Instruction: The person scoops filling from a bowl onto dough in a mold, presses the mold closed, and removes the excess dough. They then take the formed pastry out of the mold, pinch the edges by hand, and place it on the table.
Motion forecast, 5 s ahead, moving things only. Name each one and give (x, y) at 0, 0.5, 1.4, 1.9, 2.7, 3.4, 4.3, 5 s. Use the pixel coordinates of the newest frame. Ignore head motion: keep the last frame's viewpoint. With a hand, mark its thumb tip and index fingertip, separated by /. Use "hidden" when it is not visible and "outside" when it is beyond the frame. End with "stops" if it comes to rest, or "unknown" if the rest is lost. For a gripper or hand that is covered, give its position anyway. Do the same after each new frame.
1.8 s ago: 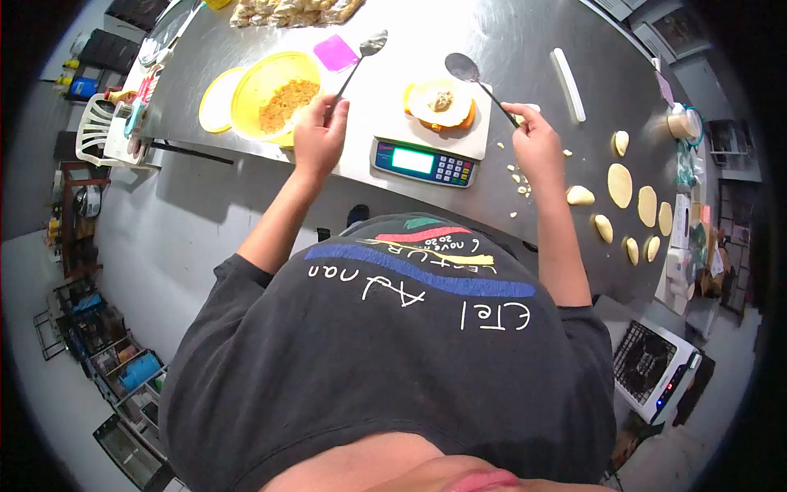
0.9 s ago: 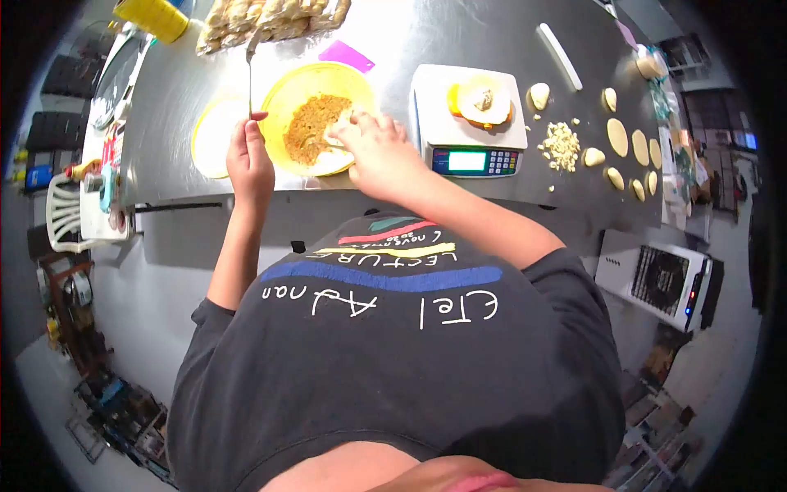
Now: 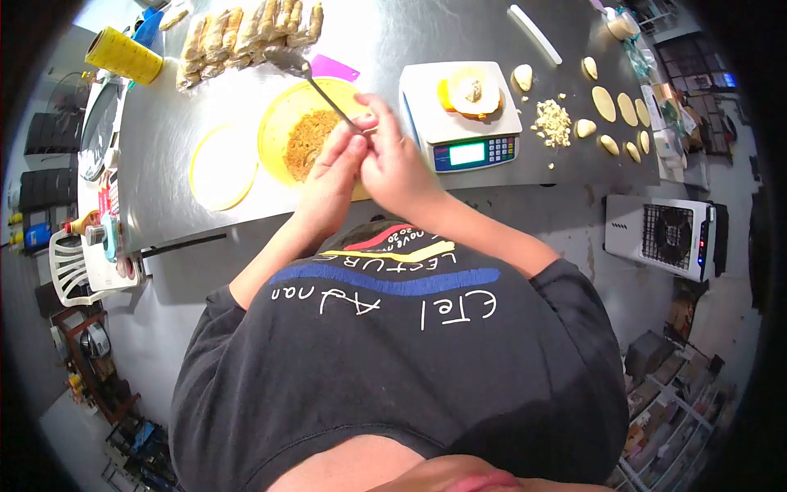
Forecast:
metal spoon smeared with filling: (314, 84) (497, 66) (469, 64) (601, 64) (601, 134) (613, 138) (612, 142) (605, 152)
orange hinged pastry mold: (471, 96) (471, 94) (448, 107) (519, 118) (559, 144) (555, 137) (560, 147) (560, 156)
filled dough pastry: (473, 90) (473, 90) (445, 107) (511, 113) (555, 143) (550, 137) (555, 148) (555, 155)
left hand: (346, 134)/(365, 119) (433, 181)/(438, 183) (406, 99)/(424, 97) (495, 80)/(537, 79) (551, 96)/(586, 109) (543, 91)/(578, 101) (551, 100)/(584, 112) (550, 106)/(583, 118)
right hand: (360, 143)/(362, 103) (495, 113)/(503, 87) (483, 116)/(472, 82) (593, 108)/(594, 90) (635, 126)/(627, 127) (649, 130)/(641, 128) (648, 130)/(641, 129) (641, 138)/(633, 140)

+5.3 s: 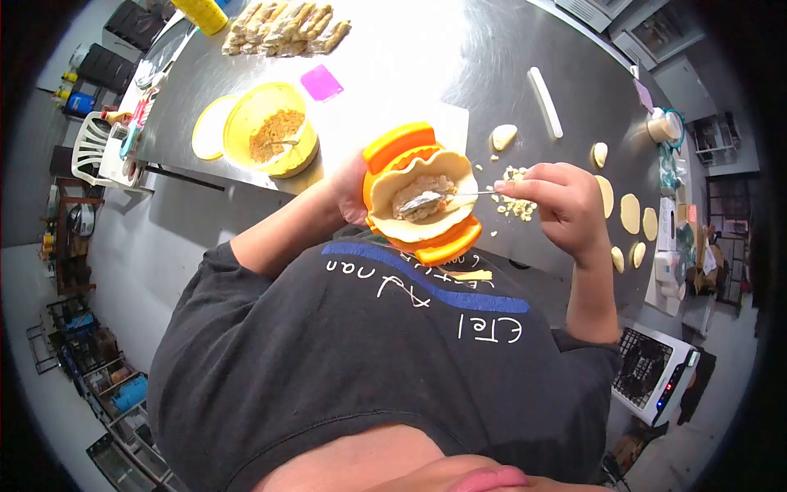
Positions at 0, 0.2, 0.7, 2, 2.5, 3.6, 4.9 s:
metal spoon smeared with filling: (455, 194) (477, 171) (423, 170) (229, 118) (230, 91) hidden hidden
orange hinged pastry mold: (421, 194) (414, 190) (373, 175) (222, 129) (211, 134) (198, 134) (471, 194)
filled dough pastry: (423, 196) (416, 192) (375, 177) (223, 129) (211, 133) (198, 133) (473, 198)
left hand: (395, 129)/(443, 146) (386, 128)/(434, 143) (347, 116)/(387, 128) (214, 87)/(233, 90) (198, 103)/(219, 98) (189, 101)/(207, 96) (491, 189)/(525, 144)
right hand: (536, 195)/(505, 185) (552, 191)/(523, 174) (509, 162)/(471, 154) (265, 106)/(244, 103) (263, 70)/(240, 70) (217, 142)/(205, 85) (445, 235)/(523, 166)

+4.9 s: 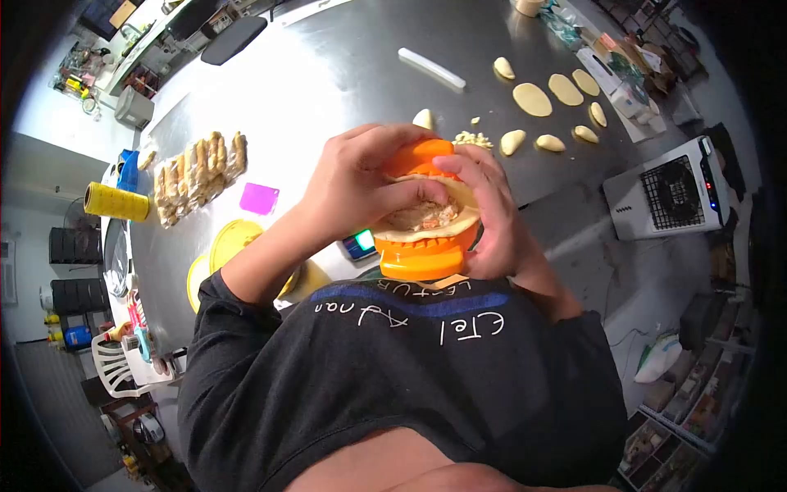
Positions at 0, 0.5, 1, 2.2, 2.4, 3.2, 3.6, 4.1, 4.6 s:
orange hinged pastry mold: (422, 212) (564, 194) (594, 158) (601, 150) (603, 152) (605, 144) (610, 148) (602, 142) (597, 166)
filled dough pastry: (425, 214) (567, 194) (596, 156) (602, 150) (603, 152) (604, 144) (609, 147) (602, 142) (597, 165)
left hand: (433, 196)/(429, 140) (576, 171)/(578, 132) (596, 240)/(608, 171) (599, 202)/(602, 150) (598, 206)/(601, 164) (588, 193)/(593, 147) (572, 162)/(572, 137) (607, 205)/(597, 96) (588, 177)/(594, 144)
right hand: (429, 254)/(439, 162) (553, 227)/(583, 148) (581, 196)/(610, 132) (596, 186)/(617, 129) (601, 186)/(620, 132) (596, 184)/(632, 132) (606, 185)/(635, 133) (594, 180)/(614, 121) (588, 162)/(601, 146)

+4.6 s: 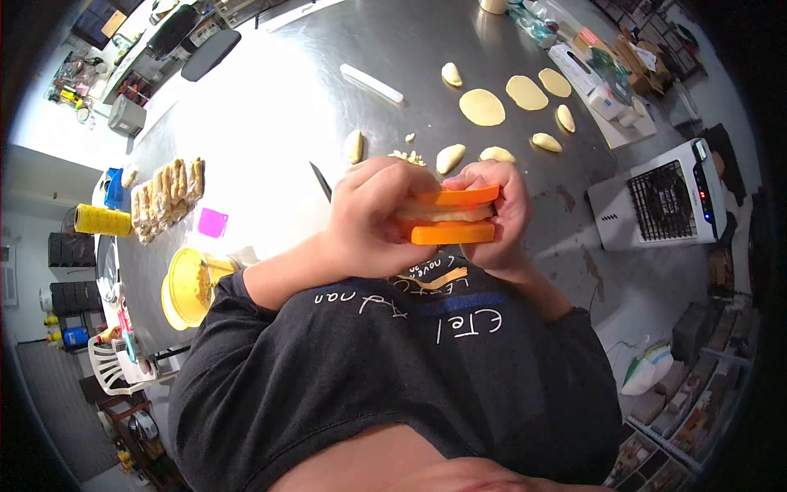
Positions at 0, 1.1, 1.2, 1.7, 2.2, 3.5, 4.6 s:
orange hinged pastry mold: (448, 215) (408, 187) (400, 187) (343, 158) (335, 154) (320, 158) (314, 167)
filled dough pastry: (448, 214) (413, 188) (405, 187) (346, 158) (336, 155) (321, 158) (317, 168)
left hand: (430, 232)/(428, 190) (401, 214)/(390, 167) (394, 214)/(380, 165) (339, 181)/(326, 144) (335, 170)/(325, 138) (321, 175)/(305, 144) (314, 185)/(305, 153)
right hand: (438, 209)/(466, 184) (444, 201)/(457, 194) (456, 190)/(453, 185) (430, 138)/(425, 140) (373, 147)/(362, 141) (366, 147)/(361, 140) (356, 155)/(348, 154)

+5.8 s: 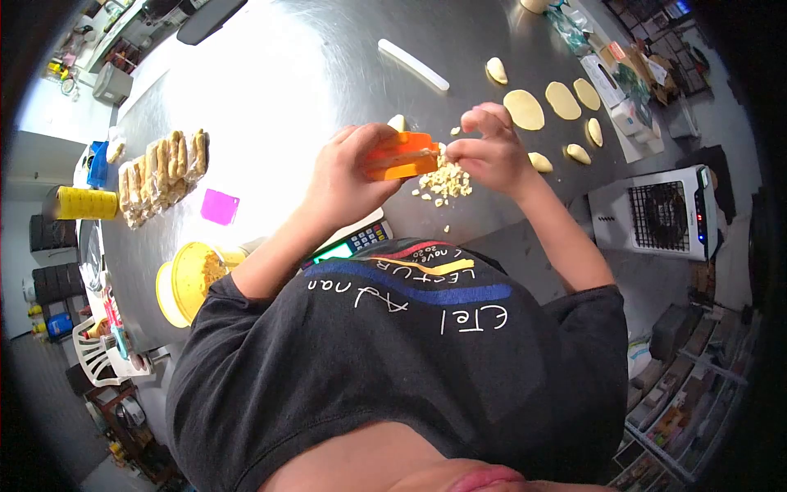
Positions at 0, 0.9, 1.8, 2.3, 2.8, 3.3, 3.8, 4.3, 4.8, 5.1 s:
orange hinged pastry mold: (401, 156) (439, 163) (424, 171) (423, 168) (420, 165) (422, 158) (423, 177) (414, 164) (411, 172) (403, 156)
filled dough pastry: (402, 159) (444, 160) (424, 171) (423, 169) (421, 166) (421, 158) (417, 178) (417, 164) (410, 159) (406, 156)
left hand: (398, 175)/(392, 140) (414, 176)/(412, 142) (408, 194)/(409, 159) (404, 189)/(407, 154) (402, 188)/(402, 153) (416, 178)/(400, 145) (428, 200)/(418, 168) (404, 188)/(402, 148) (414, 191)/(413, 158) (399, 175)/(392, 143)
right hand: (460, 157)/(456, 158) (446, 169)/(450, 114) (464, 157)/(457, 151) (466, 152)/(469, 150) (465, 150)/(465, 146) (497, 125)/(488, 122) (440, 176)/(438, 174) (492, 142)/(495, 139) (427, 176)/(422, 172) (468, 157)/(470, 153)

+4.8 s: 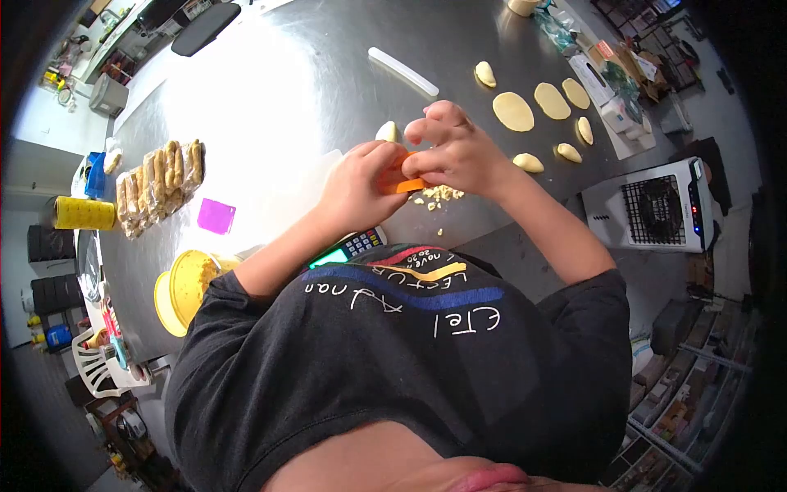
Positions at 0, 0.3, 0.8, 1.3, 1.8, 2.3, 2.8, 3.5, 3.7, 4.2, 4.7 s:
orange hinged pastry mold: (400, 173) (393, 159) (405, 178) (382, 153) (410, 159) (407, 123) (399, 133) (319, 195) (308, 216) (303, 211) (303, 211)
filled dough pastry: (399, 161) (395, 159) (388, 157) (382, 154) (389, 139) (396, 125) (406, 141) (394, 171) (393, 176) (424, 191) (506, 175)
left hand: (404, 193)/(402, 161) (389, 177)/(381, 147) (417, 194)/(401, 171) (382, 171)/(367, 138) (395, 151)/(398, 143) (360, 137)/(367, 133) (380, 169)/(375, 162) (286, 206)/(292, 194) (276, 214)/(278, 209) (420, 168)/(423, 154) (500, 164)/(501, 162)
right hand: (416, 178)/(411, 174) (456, 158)/(458, 154) (413, 168)/(401, 165) (460, 140)/(463, 135) (417, 161)/(415, 151) (482, 149)/(478, 125) (397, 155)/(423, 110) (385, 177)/(399, 145) (382, 183)/(395, 152) (414, 200)/(427, 160) (497, 181)/(514, 147)

